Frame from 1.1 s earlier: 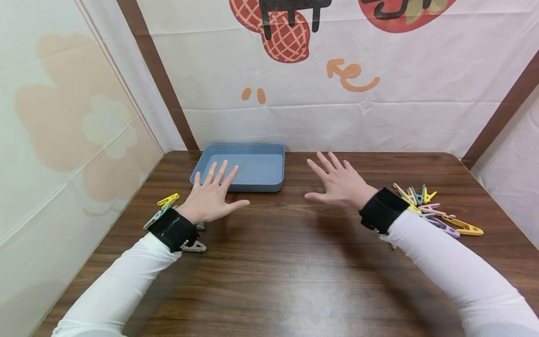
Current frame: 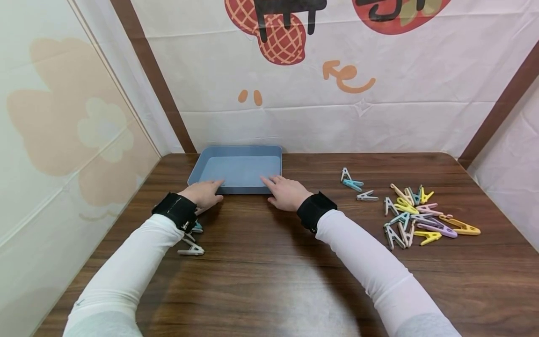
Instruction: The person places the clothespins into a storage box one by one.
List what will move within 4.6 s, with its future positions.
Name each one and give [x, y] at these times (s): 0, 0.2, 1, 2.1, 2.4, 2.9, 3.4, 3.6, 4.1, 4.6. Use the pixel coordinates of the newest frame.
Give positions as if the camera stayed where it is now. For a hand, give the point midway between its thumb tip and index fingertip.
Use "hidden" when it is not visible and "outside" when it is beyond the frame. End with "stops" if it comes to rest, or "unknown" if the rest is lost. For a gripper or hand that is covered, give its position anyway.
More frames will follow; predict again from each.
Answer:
blue plastic storage tray: [237, 169] [237, 169] [260, 172] [293, 183] [300, 186] [307, 194] [309, 199] stops
left hand: [213, 188] [209, 188] [230, 192] [263, 207] [268, 211] [273, 221] [274, 229] [277, 230] [248, 184] [247, 202]
right hand: [253, 188] [257, 191] [284, 195] [323, 208] [331, 214] [339, 223] [343, 231] stops

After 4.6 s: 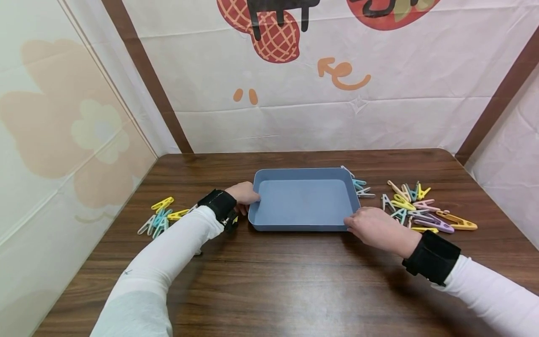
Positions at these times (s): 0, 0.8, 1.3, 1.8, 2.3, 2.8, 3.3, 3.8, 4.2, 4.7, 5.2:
pale blue-grey clothespin: [347, 171] [347, 171] [347, 171] [347, 171] [347, 169] [347, 170] [351, 155] [335, 163] [327, 179] [332, 184] [332, 183]
right hand: [339, 230] [328, 183] [339, 162] [336, 169] [336, 171] [339, 173] [343, 162] [328, 166] [322, 181] [326, 183] [326, 184]

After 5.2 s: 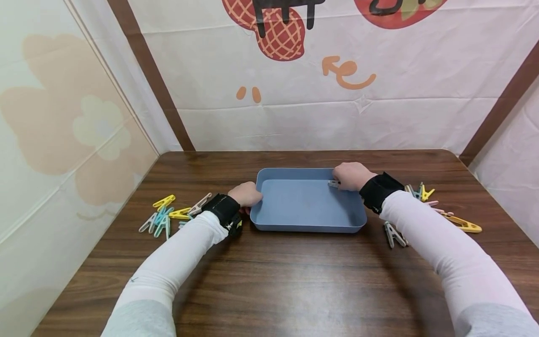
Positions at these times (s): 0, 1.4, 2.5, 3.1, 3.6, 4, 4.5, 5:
turquoise clothespin: [365, 185] [365, 185] [362, 179] [347, 164] [330, 182] [331, 194] [335, 191] [335, 190]
right hand: [329, 184] [354, 175] [354, 182] [338, 169] [323, 186] [326, 196] stops

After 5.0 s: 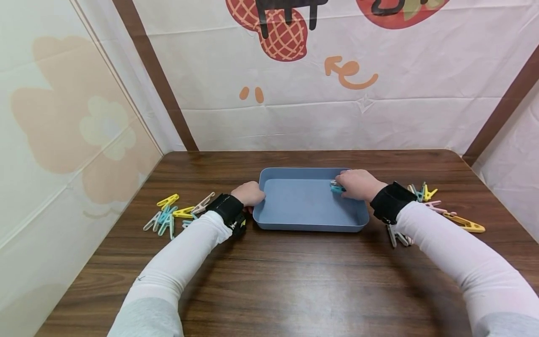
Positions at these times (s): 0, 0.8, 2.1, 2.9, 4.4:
grey clothespin: [371, 195] [371, 195] [370, 195] [373, 177] [339, 202]
right hand: [331, 193] [342, 176] [362, 198] [366, 183] [336, 205]

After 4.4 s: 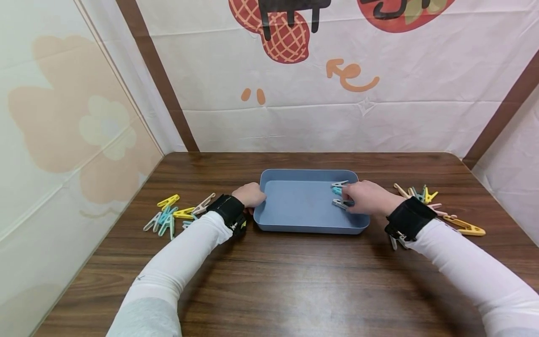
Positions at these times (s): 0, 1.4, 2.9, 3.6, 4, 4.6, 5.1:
light grey clothespin: [393, 207] [393, 207] [388, 203] [387, 202] [378, 188] [350, 190] [341, 206]
right hand: [336, 206] [349, 184] [380, 212] [380, 210] [372, 196] [346, 197] [339, 210]

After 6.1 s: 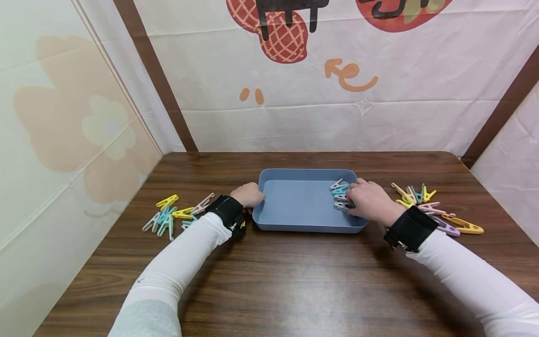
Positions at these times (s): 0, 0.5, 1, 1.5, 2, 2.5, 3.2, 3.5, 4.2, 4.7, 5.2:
beige clothespin: [401, 192] [401, 192] [401, 192] [401, 192] [401, 192] [393, 189] [391, 190] [391, 183] [351, 187] [336, 213] [338, 218]
right hand: [339, 210] [337, 206] [349, 183] [375, 176] [391, 188] [388, 192] [387, 192] [386, 186] [348, 188] [331, 211] [330, 216]

